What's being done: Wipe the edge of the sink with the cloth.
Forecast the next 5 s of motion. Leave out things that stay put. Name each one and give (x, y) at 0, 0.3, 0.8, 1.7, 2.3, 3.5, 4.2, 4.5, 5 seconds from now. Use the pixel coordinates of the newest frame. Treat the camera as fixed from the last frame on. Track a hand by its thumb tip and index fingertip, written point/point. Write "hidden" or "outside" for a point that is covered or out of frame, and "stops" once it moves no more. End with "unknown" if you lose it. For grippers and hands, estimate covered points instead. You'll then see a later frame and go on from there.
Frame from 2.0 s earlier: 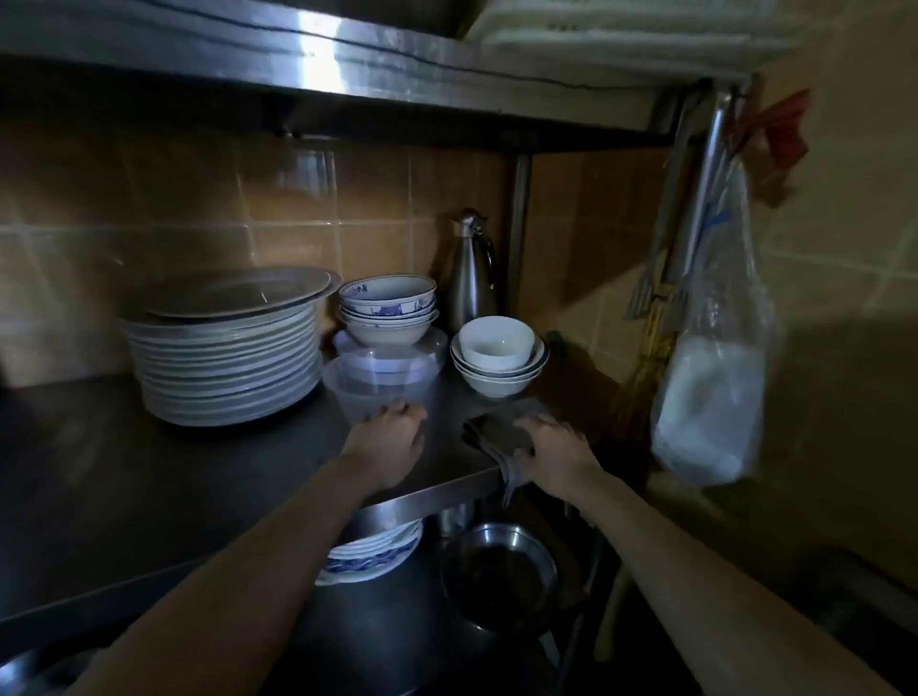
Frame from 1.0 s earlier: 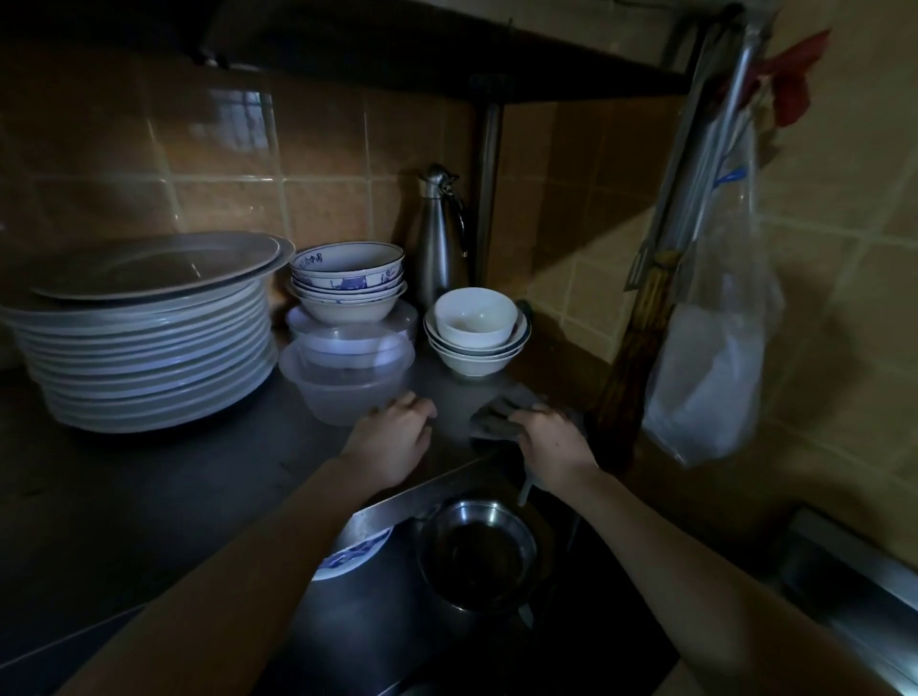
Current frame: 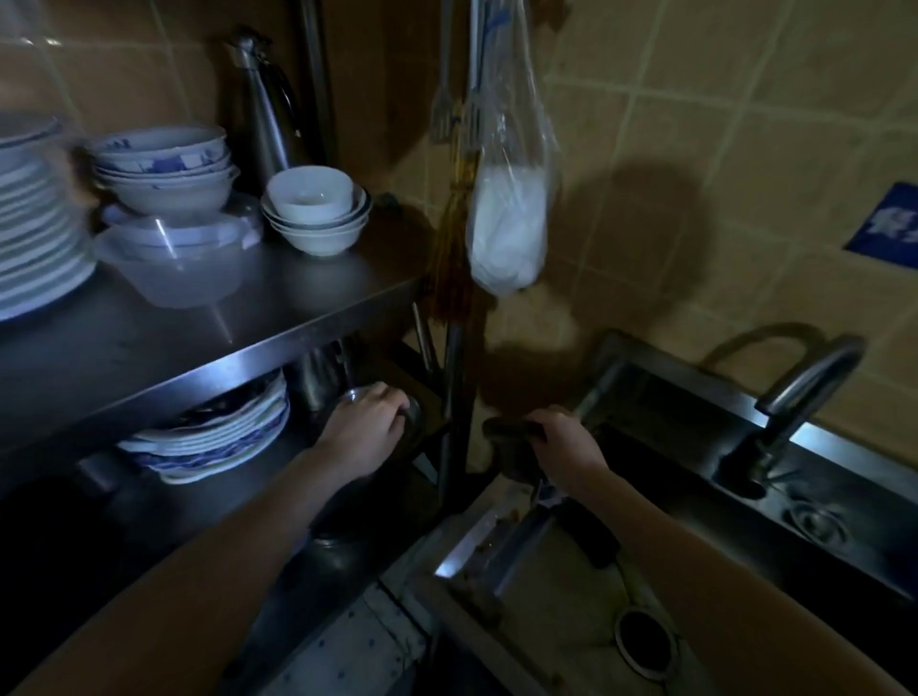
grey cleaning cloth: (516, 449) (521, 477) (454, 551) (439, 566) (432, 563) (499, 488) (497, 494) (522, 464) (519, 474)
left hand: (402, 413)/(406, 405) (416, 467)/(420, 456) (376, 492)/(377, 478) (358, 565)/(359, 545) (373, 578)/(376, 561) (411, 587)/(421, 552) (430, 557)/(444, 525) (451, 533)/(465, 504) (467, 523)/(481, 503)
right hand: (535, 430)/(518, 425) (537, 460)/(520, 453) (465, 517)/(454, 514) (464, 555)/(455, 543) (433, 601)/(425, 569) (501, 513)/(496, 481) (501, 520)/(496, 490) (529, 490)/(521, 457) (520, 500)/(517, 471)

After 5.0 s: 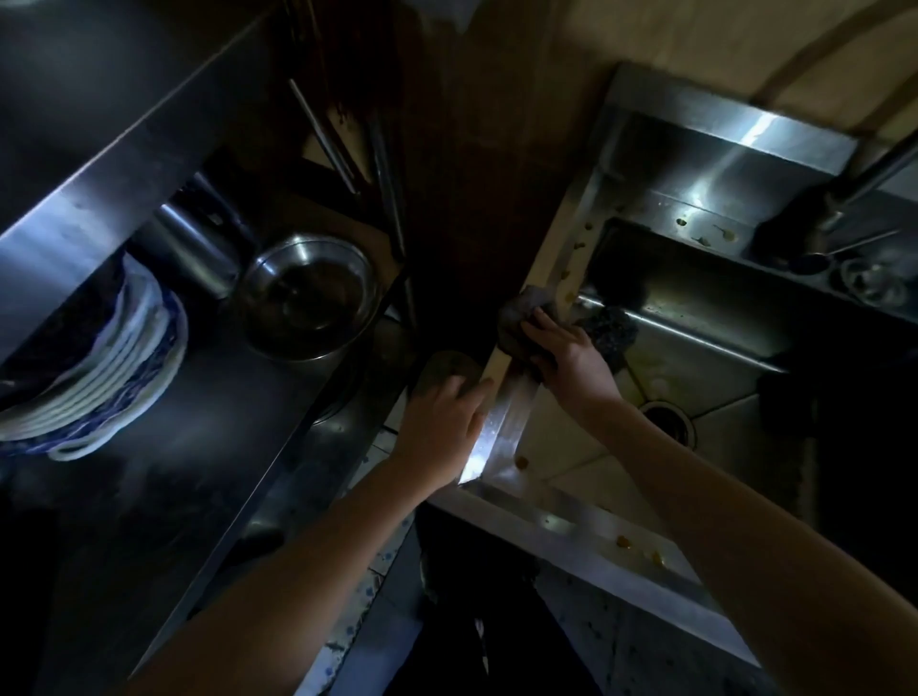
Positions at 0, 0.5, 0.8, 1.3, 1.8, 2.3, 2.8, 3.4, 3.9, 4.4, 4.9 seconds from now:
grey cleaning cloth: (526, 324) (556, 257) (564, 243) (574, 227) (611, 190) (670, 202) (724, 224) (722, 215) (683, 200) (589, 200) (563, 288)
left hand: (480, 409)/(489, 376) (503, 361)/(511, 326) (521, 332)/(525, 299) (541, 292)/(547, 265) (563, 265)/(575, 235) (569, 259)/(581, 230) (570, 253)/(579, 227) (569, 259)/(577, 236) (548, 262)/(549, 236) (530, 291)/(529, 254) (505, 340)/(498, 299)
right hand: (535, 356)/(523, 320) (562, 285)/(551, 248) (569, 270)/(558, 235) (575, 255)/(567, 216) (597, 215)/(599, 183) (660, 240)/(668, 199) (718, 255)/(724, 225) (712, 252)/(719, 216) (679, 226)/(678, 204) (596, 219)/(581, 196) (560, 319)/(551, 289)

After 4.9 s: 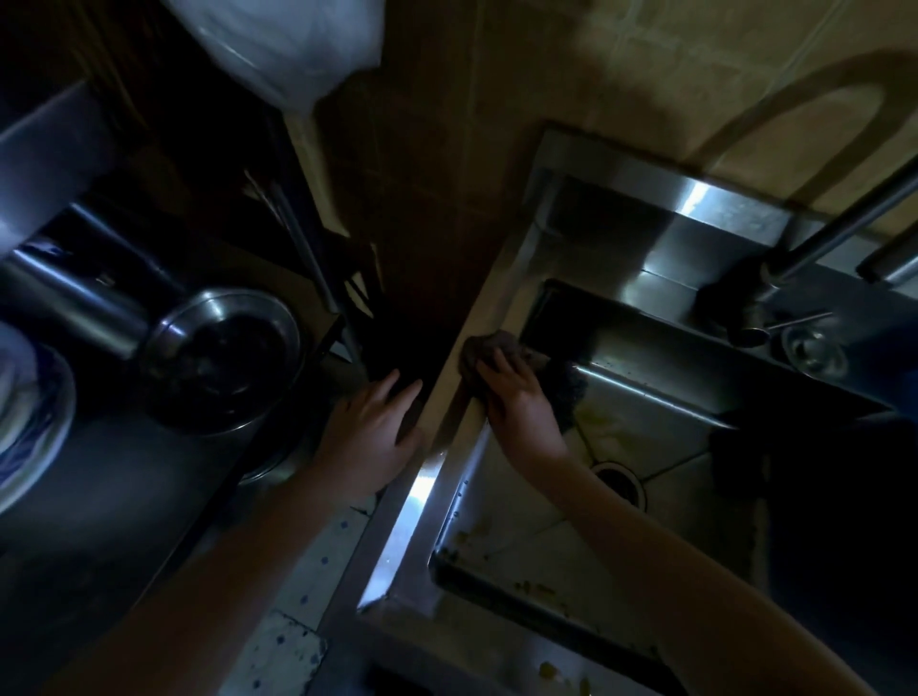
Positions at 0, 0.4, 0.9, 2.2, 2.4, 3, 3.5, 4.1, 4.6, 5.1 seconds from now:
grey cleaning cloth: (492, 362) (443, 465) (447, 451) (420, 602) (457, 625) (445, 620) (535, 661) (449, 616) outside outside
left hand: (423, 426)/(418, 377) (387, 460)/(395, 413) (361, 528)/(376, 476) (354, 568)/(369, 513) (367, 597)/(387, 541) (374, 590)/(402, 538) (378, 584)/(408, 536) (371, 597)/(402, 547) (451, 662)/(470, 595) outside/(541, 622)
right hand: (488, 396)/(479, 361) (457, 508)/(432, 469) (466, 473)/(439, 446) (424, 659)/(407, 605) (457, 678)/(441, 626) (436, 676)/(423, 606) outside/(523, 648) (431, 678)/(428, 603) outside/(588, 688) outside/(599, 683)

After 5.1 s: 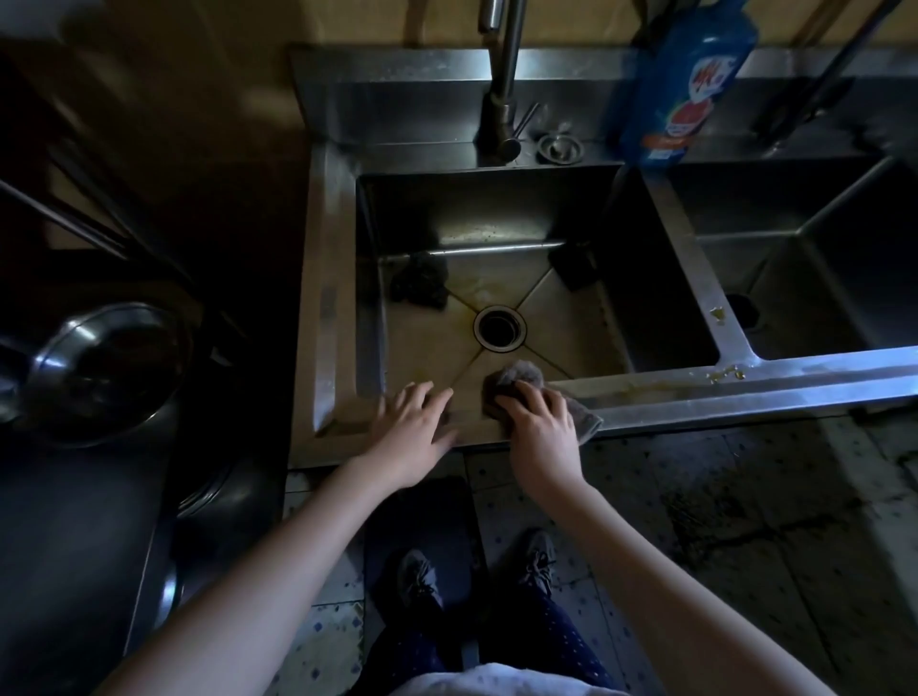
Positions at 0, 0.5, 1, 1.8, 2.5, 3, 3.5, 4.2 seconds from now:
grey cleaning cloth: (519, 392) (617, 385) (628, 378) (707, 373) (721, 373) (731, 355) (724, 330) (693, 280)
left hand: (458, 426)/(450, 382) (515, 420)/(497, 374) (571, 422)/(547, 372) (647, 414)/(613, 365) (663, 413)/(625, 359) (713, 374)/(660, 350) (718, 388)/(660, 360) (732, 347)/(676, 335)
right hand: (518, 427)/(501, 393) (619, 422)/(604, 385) (623, 416)/(608, 381) (722, 407)/(690, 376) (734, 408)/(704, 377) (759, 376)/(722, 360) (754, 348)/(718, 341) (725, 294)/(686, 290)

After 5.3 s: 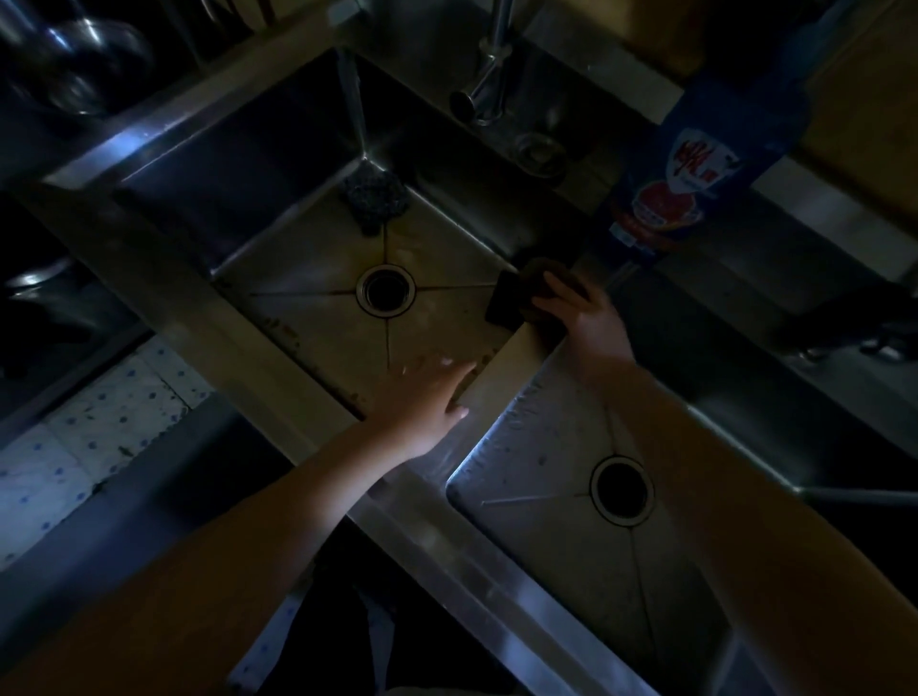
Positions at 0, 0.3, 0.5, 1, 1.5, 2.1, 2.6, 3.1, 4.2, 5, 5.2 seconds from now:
grey cleaning cloth: (551, 293) (569, 267) (559, 273) (554, 284) (510, 338) (429, 420) (385, 434) (294, 358) (236, 310) (162, 244) (150, 227)
left hand: (467, 402)/(471, 352) (466, 401)/(472, 353) (467, 401)/(466, 356) (436, 404)/(428, 364) (381, 421)/(377, 383) (313, 426)/(321, 388) (245, 413)/(269, 375) (222, 363)/(248, 328) (138, 257)/(169, 236) (122, 182)/(149, 164) (126, 173)/(148, 151)
right hand: (569, 330)/(540, 294) (598, 294)/(563, 260) (584, 308)/(553, 275) (574, 313)/(544, 282) (515, 370)/(495, 337) (429, 466)/(412, 419) (378, 480)/(378, 416) (283, 395)/(281, 343) (215, 343)/(233, 301) (153, 269)/(156, 231) (144, 247)/(140, 214)

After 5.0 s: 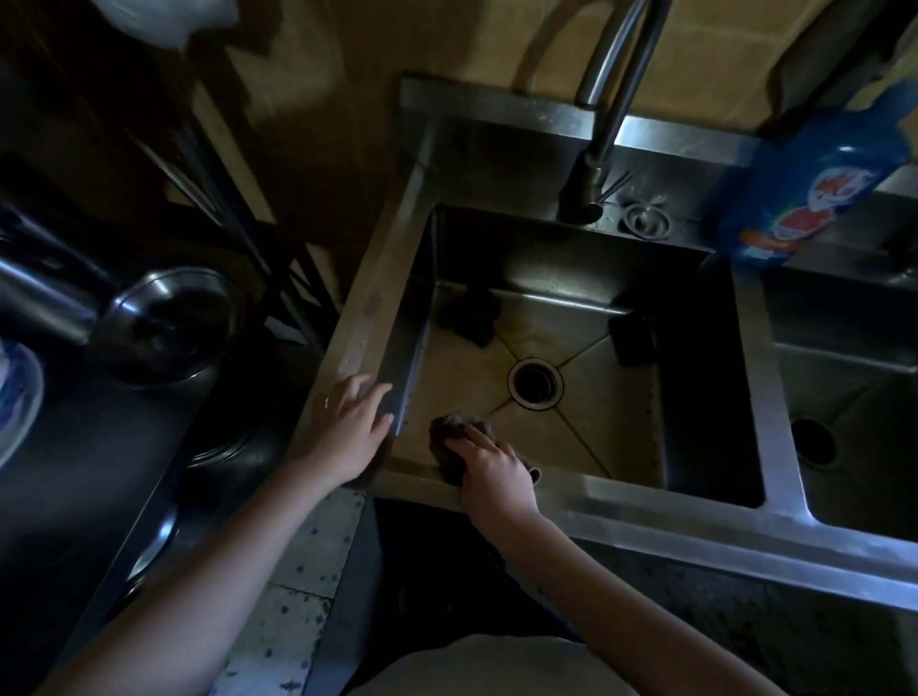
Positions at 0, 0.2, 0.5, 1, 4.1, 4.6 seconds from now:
grey cleaning cloth: (458, 445) (442, 437) (428, 406) (401, 396) (401, 429) (488, 457)
left hand: (390, 411)/(389, 383) (385, 400)/(379, 372) (365, 393)/(361, 361) (371, 344)/(370, 308) (364, 402)/(367, 374) (394, 425)/(393, 395)
right hand: (469, 471)/(441, 437) (454, 456)/(421, 430) (446, 419)/(422, 395) (401, 379)/(396, 377) (400, 435)/(393, 420) (491, 458)/(497, 460)

